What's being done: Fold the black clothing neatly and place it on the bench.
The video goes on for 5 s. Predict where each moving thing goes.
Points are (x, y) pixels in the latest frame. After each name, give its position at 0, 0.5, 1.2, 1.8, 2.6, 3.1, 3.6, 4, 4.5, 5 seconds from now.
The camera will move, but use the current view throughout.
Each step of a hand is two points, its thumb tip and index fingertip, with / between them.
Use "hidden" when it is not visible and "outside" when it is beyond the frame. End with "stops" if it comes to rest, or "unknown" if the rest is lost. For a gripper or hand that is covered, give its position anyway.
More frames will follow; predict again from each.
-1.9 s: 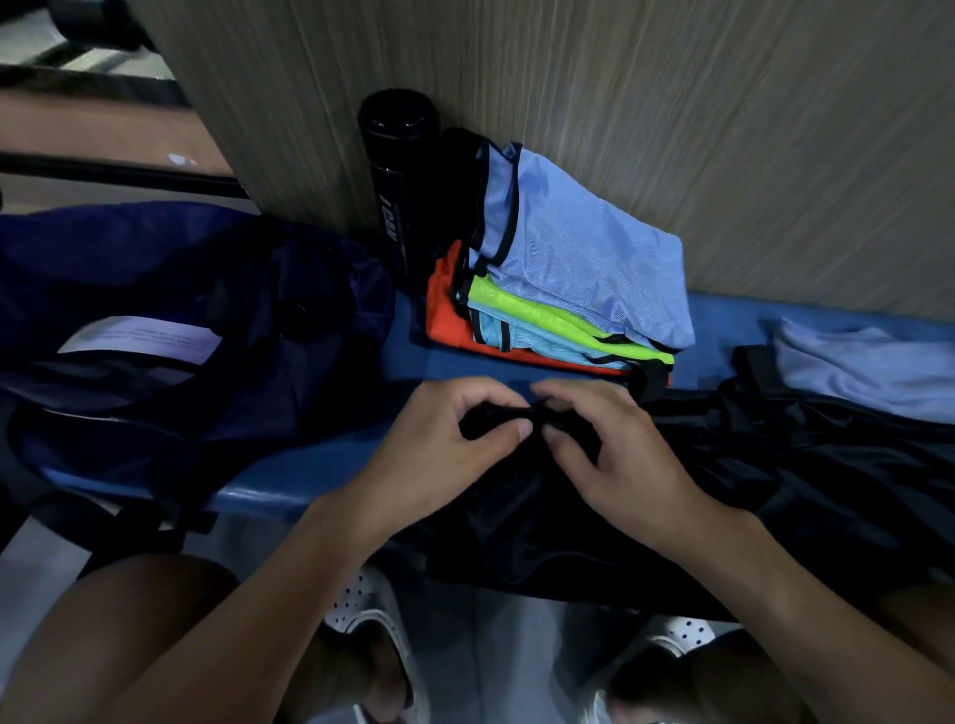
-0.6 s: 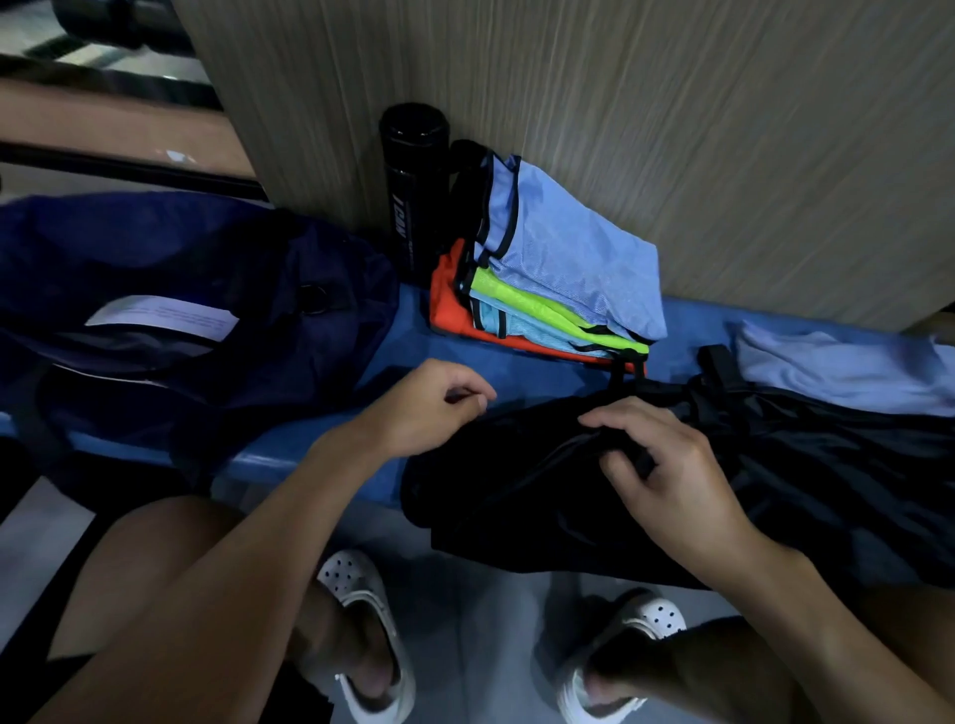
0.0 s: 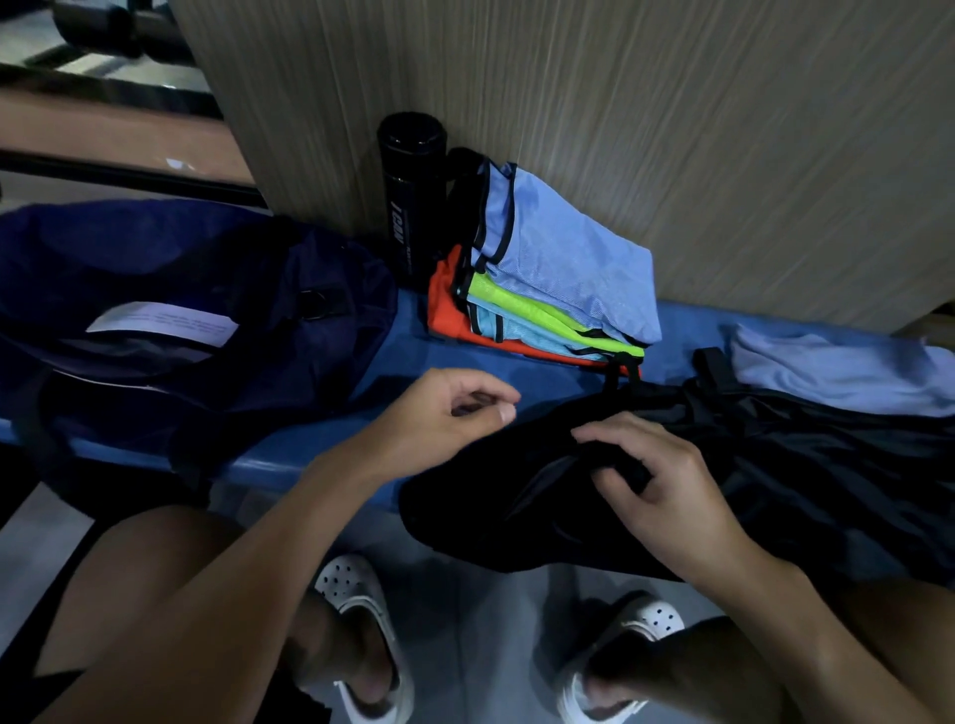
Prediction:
black garment with straps: (724, 470) (731, 478) (754, 487) (732, 481) (730, 483) (729, 482) (723, 480) (744, 495) (756, 499) (780, 504)
left hand: (509, 413)/(520, 399) (517, 429)/(524, 426) (550, 441)/(551, 447) (469, 359)/(482, 354) (462, 413)/(477, 389) (502, 374)/(513, 355) (542, 421)/(549, 405) (541, 410)/(544, 415) (551, 425)/(554, 430) (593, 482)/(599, 447)
right hand: (599, 468)/(571, 435) (612, 509)/(587, 472) (624, 485)/(608, 470) (595, 499)/(583, 485) (607, 492)/(596, 477) (587, 432)/(604, 450) (554, 414)/(574, 416) (584, 552)/(594, 522) (595, 504)/(587, 481) (602, 451)/(614, 455)

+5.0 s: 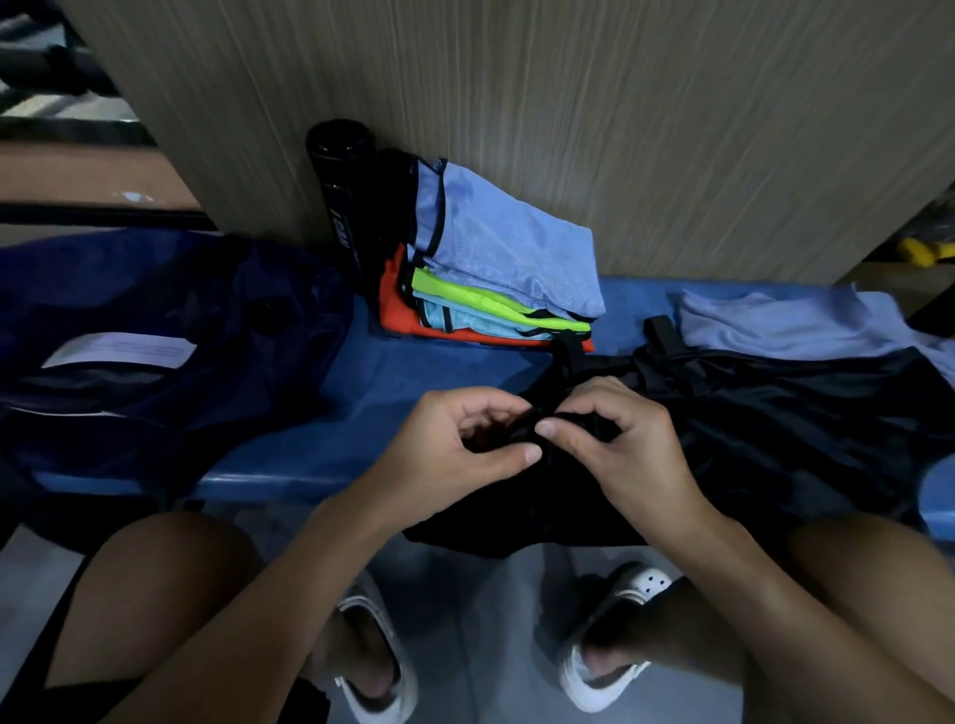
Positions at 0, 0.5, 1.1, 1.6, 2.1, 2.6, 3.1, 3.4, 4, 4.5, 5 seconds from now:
black garment with straps: (701, 448) (695, 444) (699, 424) (701, 426) (696, 431) (688, 426) (655, 428) (653, 424) (632, 431) (613, 444) (599, 449)
left hand: (535, 451)/(537, 417) (521, 446)/(529, 428) (460, 436)/(452, 435) (455, 419)/(444, 420) (421, 386)/(405, 399) (415, 388)/(452, 354) (433, 363)/(435, 376) (433, 393)/(422, 377) (432, 419)/(445, 410) (445, 417)/(427, 375) (477, 417)/(475, 391)
right hand: (539, 421)/(553, 423) (538, 438)/(531, 425) (567, 469)/(558, 459) (559, 459)/(548, 450) (549, 454)/(537, 445) (535, 412)/(535, 407) (462, 377)/(458, 375) (451, 379)/(453, 344) (542, 445)/(548, 421) (549, 424)/(561, 398) (630, 423)/(643, 404)

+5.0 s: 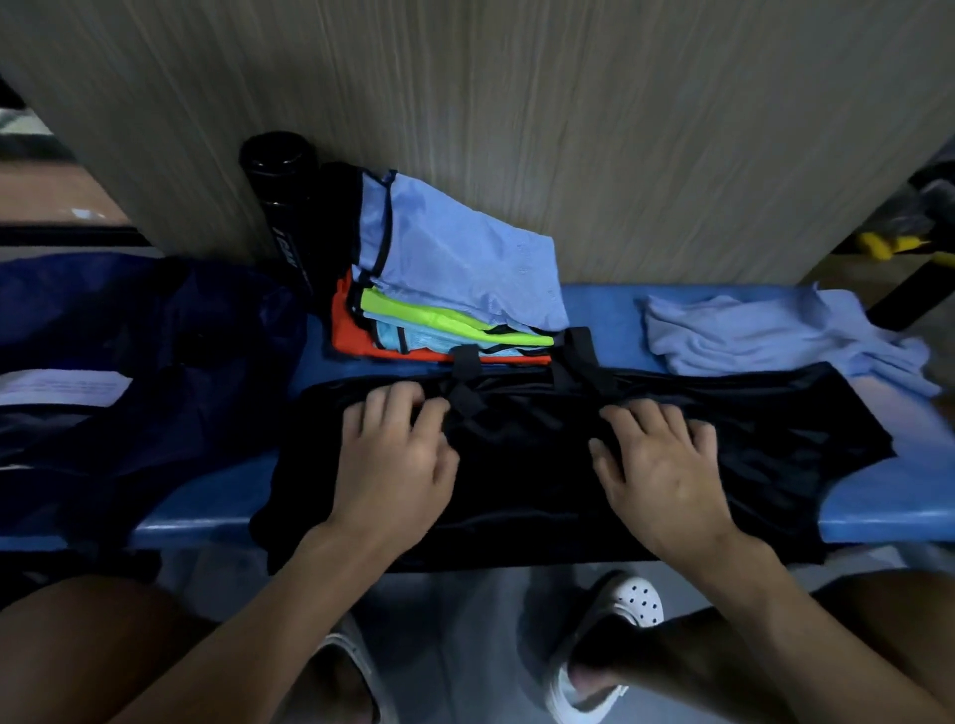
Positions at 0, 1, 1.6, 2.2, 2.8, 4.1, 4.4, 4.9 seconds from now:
black garment with straps: (567, 470) (640, 469) (658, 461) (638, 457) (582, 468) (549, 473) (508, 485) (459, 488)
left hand: (436, 444)/(436, 415) (799, 390)/(789, 373) (829, 400)/(859, 390) (751, 369)/(766, 376) (727, 403)/(745, 390) (374, 462)/(374, 432) (281, 514)/(264, 542) (292, 519)/(289, 534)
right hand: (598, 442)/(612, 419) (860, 434)/(883, 426) (858, 435)/(874, 436) (826, 467)/(827, 460) (773, 473)/(771, 444) (570, 444)/(559, 433) (337, 432)/(326, 404) (322, 416)/(317, 392)

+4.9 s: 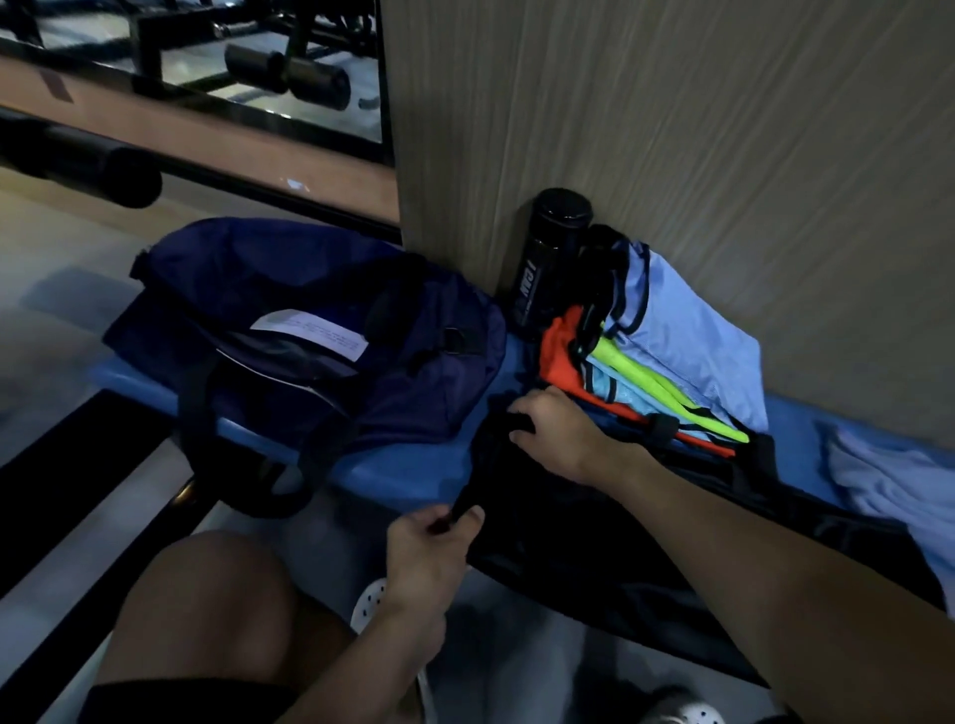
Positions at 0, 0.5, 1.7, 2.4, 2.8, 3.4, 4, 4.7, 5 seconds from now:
black garment with straps: (634, 545) (731, 582) (795, 591) (761, 598) (772, 597) (766, 587) (926, 599) (873, 581) (885, 597)
left hand: (480, 513)/(480, 526) (563, 540)/(572, 522) (784, 622)/(768, 554) (824, 589)/(845, 554) (846, 563)/(843, 549) (869, 540)/(889, 540) (925, 484)/outside (745, 528)/(790, 517) (847, 631)/(816, 584)
right hand: (511, 430)/(506, 406) (634, 431)/(624, 420) (847, 552)/(855, 518) (900, 629)/outside (953, 643)/outside (950, 643)/outside outside (818, 696)/(844, 639) outside/(913, 667)

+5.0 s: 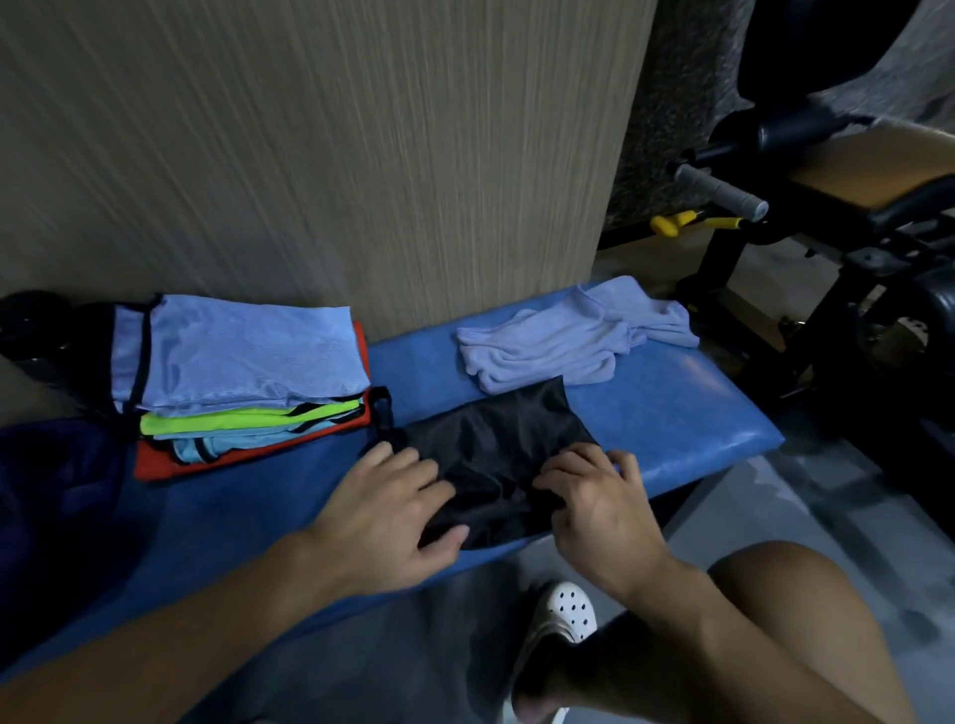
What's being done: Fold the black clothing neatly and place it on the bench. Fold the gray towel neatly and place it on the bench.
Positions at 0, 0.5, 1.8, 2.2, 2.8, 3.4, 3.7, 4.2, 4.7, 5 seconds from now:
black garment with straps: (485, 463) (487, 476) (431, 526) (369, 461) (262, 375) (257, 376) (266, 385) (268, 377) (225, 370) (225, 370)
blue-gray towel: (575, 337) (575, 337) (575, 337) (575, 337) (575, 337) (575, 337) (575, 337) (575, 337) (538, 363) (523, 381)
left hand: (458, 517)/(440, 490) (477, 506)/(470, 434) (381, 534)/(359, 444) (298, 468)/(248, 382) (192, 326)/(208, 306) (218, 370)/(230, 321) (225, 382)/(236, 333) (260, 339)/(257, 313) (480, 391)/(473, 373) (470, 433)/(453, 436)
right hand: (565, 515)/(536, 494) (513, 499)/(528, 488) (462, 479)/(478, 380) (403, 412)/(435, 302) (284, 338)/(334, 265) (254, 365)/(269, 327) (261, 379)/(271, 336) (378, 364)/(393, 332) (503, 413)/(501, 430) (544, 411)/(559, 385)

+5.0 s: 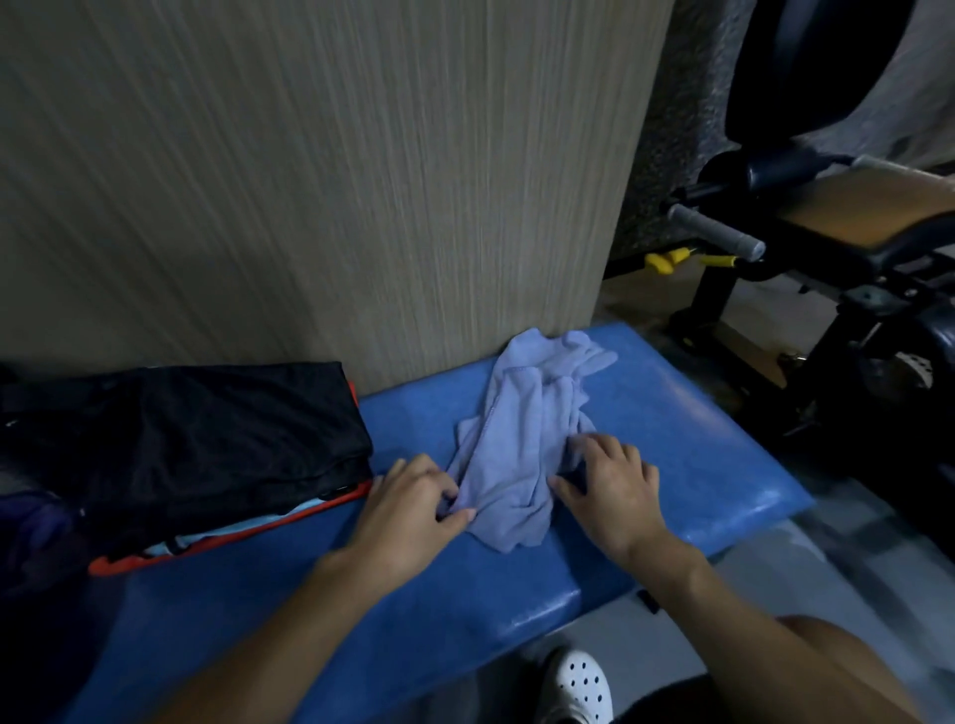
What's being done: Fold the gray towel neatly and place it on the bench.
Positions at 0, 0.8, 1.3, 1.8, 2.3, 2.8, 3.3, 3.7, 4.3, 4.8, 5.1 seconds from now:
blue-gray towel: (525, 433) (515, 439) (513, 438) (535, 470) (535, 477) (570, 452) (534, 523) (540, 459) (537, 467) (564, 467) (567, 421)
left hand: (473, 503)/(454, 506) (437, 461)/(429, 478) (436, 452)/(429, 475) (430, 474)/(428, 475) (430, 534)/(411, 574) (377, 387)/(376, 425) (283, 318)/(292, 370) (293, 377)/(272, 348) (282, 400)/(282, 348) (274, 362)/(289, 391) (323, 280)/(342, 292)
right hand: (553, 475)/(567, 444) (591, 447)/(600, 450) (594, 428)/(599, 437) (651, 472)/(667, 441) (660, 515)/(679, 545) (806, 362)/(790, 391) (811, 425)/(781, 359) (849, 341)/(861, 346) (860, 398)/(857, 419) (894, 363)/(915, 403) (850, 323)/(846, 322)

